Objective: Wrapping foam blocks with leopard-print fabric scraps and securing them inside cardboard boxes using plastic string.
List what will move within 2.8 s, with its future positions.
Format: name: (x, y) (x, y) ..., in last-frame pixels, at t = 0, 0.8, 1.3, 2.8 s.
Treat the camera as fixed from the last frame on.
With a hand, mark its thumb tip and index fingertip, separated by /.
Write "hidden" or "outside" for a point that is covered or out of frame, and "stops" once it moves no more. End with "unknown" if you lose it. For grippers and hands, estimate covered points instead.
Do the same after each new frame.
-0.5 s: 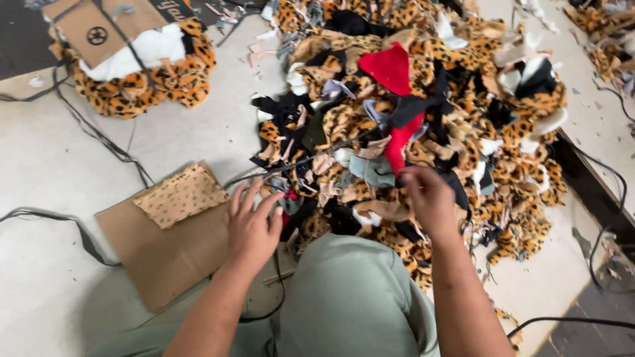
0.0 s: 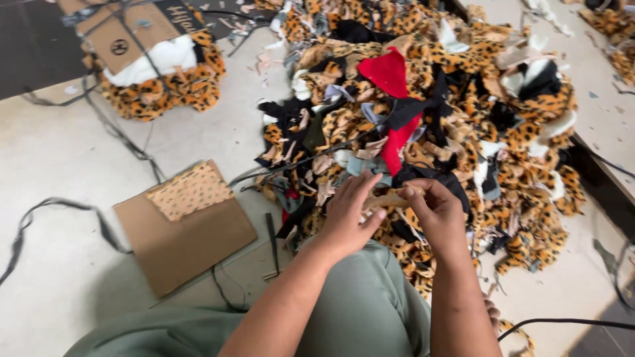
narrow tan fabric strip: (388, 200) (163, 222) (195, 211) (201, 234)
left hand: (383, 210)/(381, 172) (194, 224)/(195, 201) (192, 217)/(193, 215) (429, 238)/(433, 163)
right hand: (407, 189)/(405, 183) (176, 210)/(171, 206) (218, 191)/(220, 190) (470, 189)/(473, 193)

